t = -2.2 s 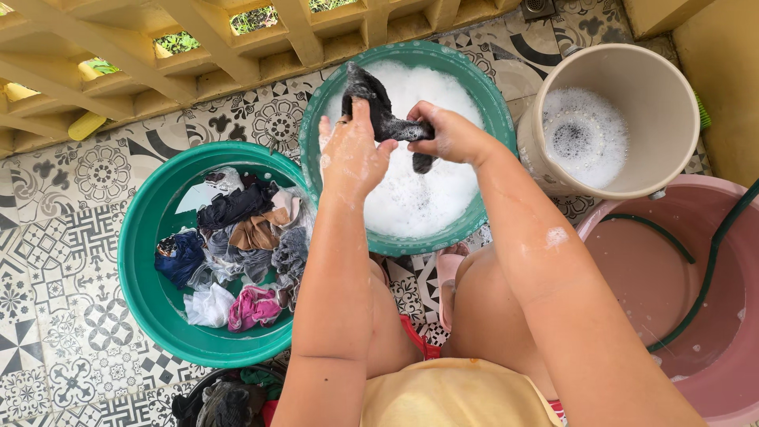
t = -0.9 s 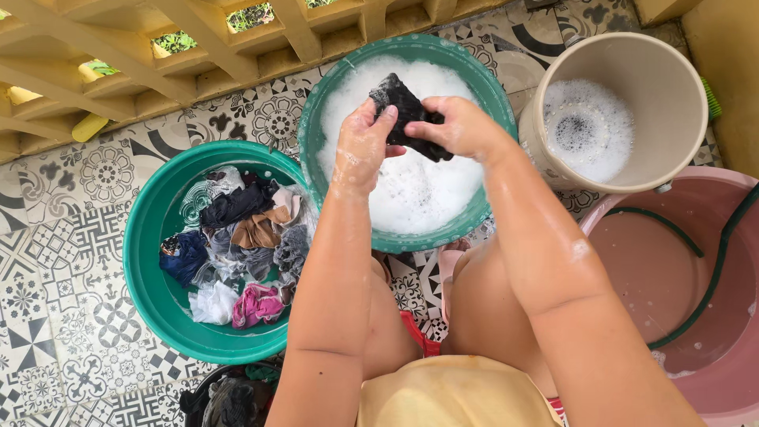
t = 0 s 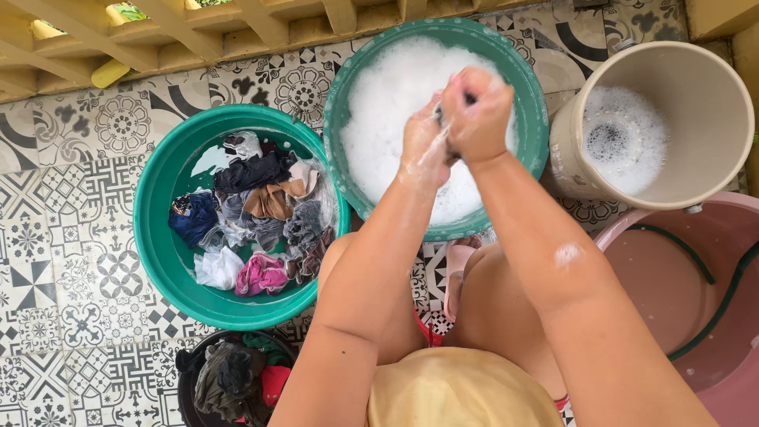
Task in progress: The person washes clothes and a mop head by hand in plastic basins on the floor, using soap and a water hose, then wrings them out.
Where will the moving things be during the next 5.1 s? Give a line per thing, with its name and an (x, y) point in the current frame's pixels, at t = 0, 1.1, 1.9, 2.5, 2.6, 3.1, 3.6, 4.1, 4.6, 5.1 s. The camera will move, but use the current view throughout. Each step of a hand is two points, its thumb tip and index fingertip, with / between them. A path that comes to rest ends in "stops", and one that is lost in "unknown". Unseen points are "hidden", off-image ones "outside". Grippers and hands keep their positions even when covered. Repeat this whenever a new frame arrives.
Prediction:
black sock: (451, 111) (463, 89) (446, 108) (452, 110) (458, 103) (459, 106) (455, 94) (439, 110) (446, 123) (438, 150)
left hand: (438, 89)/(454, 101) (458, 100)/(440, 94) (434, 96)/(423, 81) (441, 102)/(432, 83) (450, 112)/(439, 95) (459, 116)/(467, 106) (440, 88)/(444, 96) (434, 88)/(438, 109) (447, 99)/(460, 108) (399, 154)/(394, 154)
right hand: (456, 82)/(461, 102) (459, 83)/(478, 89) (464, 109)/(465, 96) (463, 102)/(464, 96) (476, 95)/(474, 85) (476, 66)/(468, 75) (518, 50)/(514, 59) (440, 110)/(456, 126) (428, 144)/(445, 157) (496, 132)/(508, 145)

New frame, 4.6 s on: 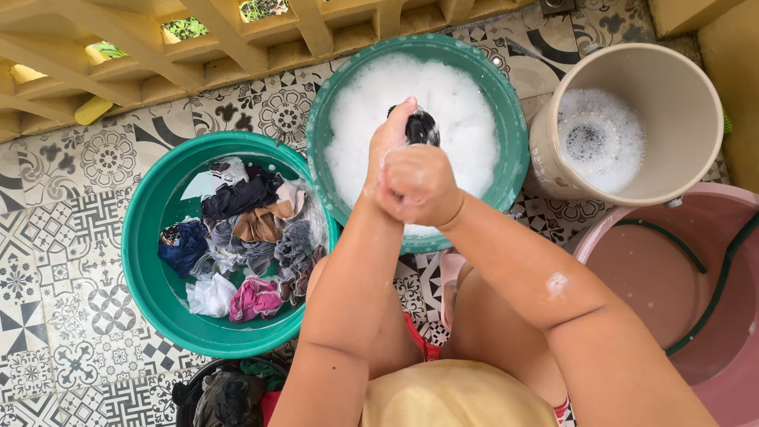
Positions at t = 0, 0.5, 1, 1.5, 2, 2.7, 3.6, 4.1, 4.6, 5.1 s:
black sock: (417, 130) (420, 152) (417, 184) (428, 182) (434, 189) (416, 186) (429, 181) (432, 185) (442, 196) (410, 188)
left hand: (417, 107)/(430, 115) (381, 163)/(376, 163) (396, 185)/(399, 186) (419, 169)/(430, 176) (423, 174)/(431, 183) (412, 183)/(422, 187) (390, 199)/(390, 204) (415, 187)/(425, 190) (432, 191)/(437, 196) (406, 193)/(413, 198)
right hand: (400, 153)/(419, 164) (474, 133)/(487, 144) (429, 184)/(428, 177) (421, 168)/(424, 171) (428, 165)/(440, 178) (409, 188)/(420, 191) (447, 182)/(446, 177) (402, 181)/(417, 189) (442, 161)/(447, 169) (396, 204)/(409, 208)

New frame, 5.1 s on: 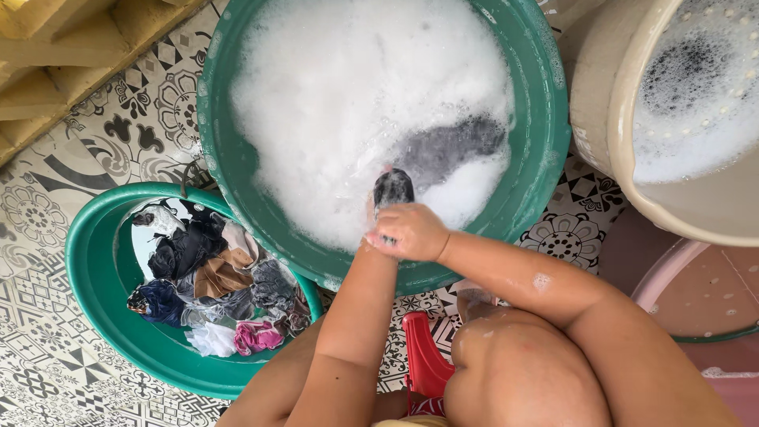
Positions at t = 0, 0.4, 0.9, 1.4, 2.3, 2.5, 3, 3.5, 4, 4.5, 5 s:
black sock: (393, 193) (424, 206) (427, 186) (380, 174) (220, 423) outside (285, 418) stops
left hand: (393, 176)/(404, 177) (407, 179)/(417, 178) (411, 139)/(395, 142) (378, 158)/(373, 142) outside outside (323, 386)/(303, 378) outside/(276, 393) (368, 406)/(343, 356) (371, 403)/(348, 348) (378, 337)/(356, 300)
right hand: (378, 223)/(396, 223) (400, 176)/(408, 184) (416, 144)/(401, 159) (387, 146)/(358, 125) (236, 406)/(236, 381) (216, 423)/(216, 399) (393, 185)/(390, 173) (440, 155)/(454, 120) (388, 220)/(388, 202) (410, 184)/(403, 172) (403, 219)/(390, 186)

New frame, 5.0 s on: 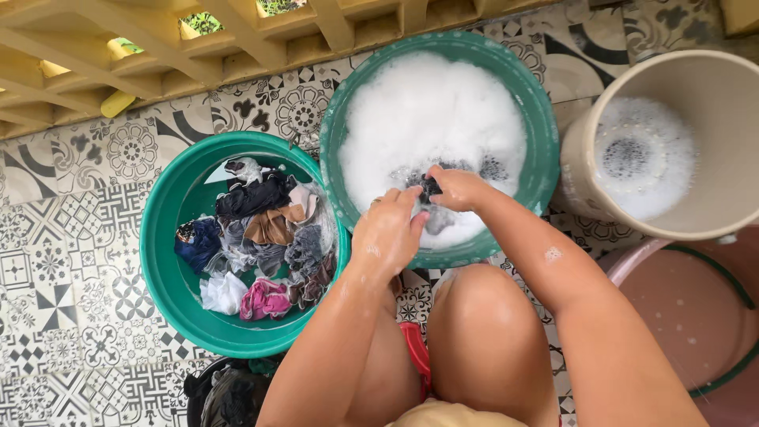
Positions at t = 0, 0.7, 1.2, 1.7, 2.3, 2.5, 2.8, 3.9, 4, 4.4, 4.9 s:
black sock: (429, 189) (477, 196) (463, 205) (434, 179) (443, 192) (452, 179) (458, 206) (453, 198) (455, 204) (453, 189) (497, 181)
left hand: (425, 217)/(419, 190) (473, 194)/(476, 191) (443, 182)/(430, 177) (425, 171)/(431, 175) (421, 163)/(443, 163) (409, 166)/(441, 159) (440, 162)/(455, 169) (424, 151)/(444, 167) (429, 156)/(447, 171) (426, 164)/(448, 171) (496, 222)/(480, 194)
right hand: (435, 203)/(432, 179) (486, 182)/(489, 154) (467, 193)/(478, 187) (457, 205)/(467, 198) (462, 195)/(465, 162) (487, 178)/(486, 172) (452, 153)/(468, 180) (426, 187)/(442, 205) (437, 173)/(449, 193) (442, 176)/(450, 190) (545, 115)/(509, 127)

